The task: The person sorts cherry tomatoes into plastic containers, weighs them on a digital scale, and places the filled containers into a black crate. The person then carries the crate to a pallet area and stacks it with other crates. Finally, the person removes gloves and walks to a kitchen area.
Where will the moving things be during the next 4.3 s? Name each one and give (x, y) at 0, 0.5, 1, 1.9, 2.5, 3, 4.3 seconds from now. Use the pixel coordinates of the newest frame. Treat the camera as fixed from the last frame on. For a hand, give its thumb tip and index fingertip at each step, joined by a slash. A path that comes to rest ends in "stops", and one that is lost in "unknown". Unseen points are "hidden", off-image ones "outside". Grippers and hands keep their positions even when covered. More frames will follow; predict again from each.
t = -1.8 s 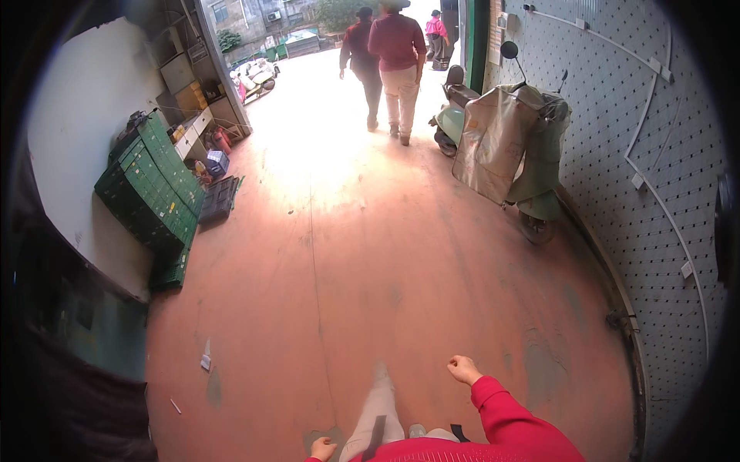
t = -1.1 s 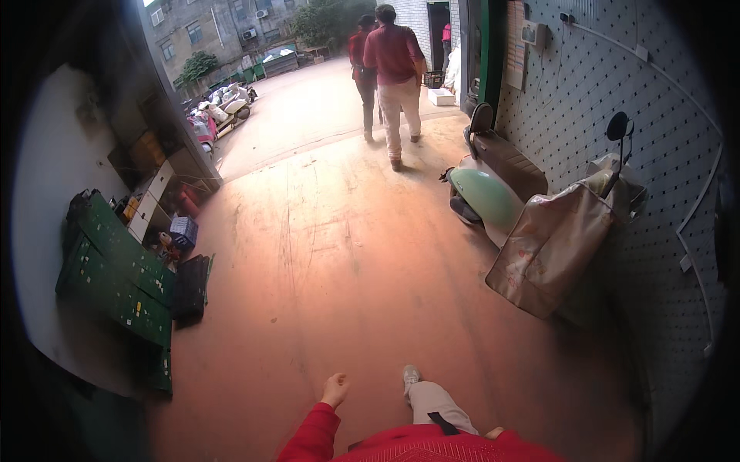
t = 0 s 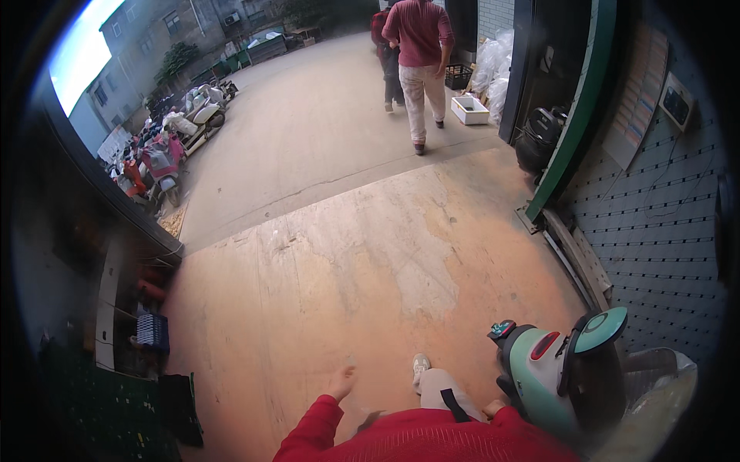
left hand: (355, 375)/(352, 369) (363, 320)/(357, 325) (351, 182)/(348, 185) (370, 88)/(368, 90) (382, 79)/(379, 83) (406, 51)/(405, 53) (430, 31)/(430, 31)
right hand: (480, 408)/(483, 408) (465, 237)/(466, 238) (461, 195)/(462, 199) (437, 108)/(437, 110) (433, 74)/(434, 76) (436, 78)/(436, 80) (466, 38)/(468, 44)

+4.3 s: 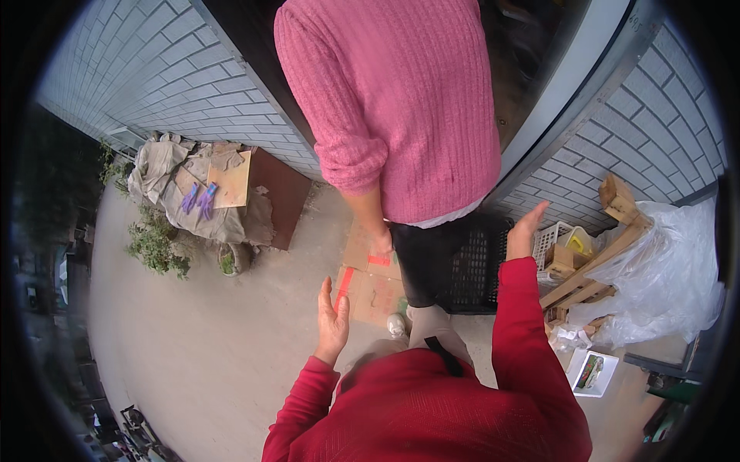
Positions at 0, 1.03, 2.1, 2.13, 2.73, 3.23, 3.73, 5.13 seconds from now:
left hand: (342, 297)/(325, 279) (337, 190)/(332, 191) (360, 87)/(354, 91) (359, 79)/(354, 83) (347, 61)/(342, 68) (346, 12)/(345, 14) (333, 12)/(332, 16) (282, 7)/(284, 11)
right hand: (541, 202)/(532, 205) (476, 199)/(476, 204) (449, 72)/(452, 76) (446, 71)/(450, 74) (427, 46)/(432, 49) (424, 36)/(427, 39) outside/(382, 1) outside

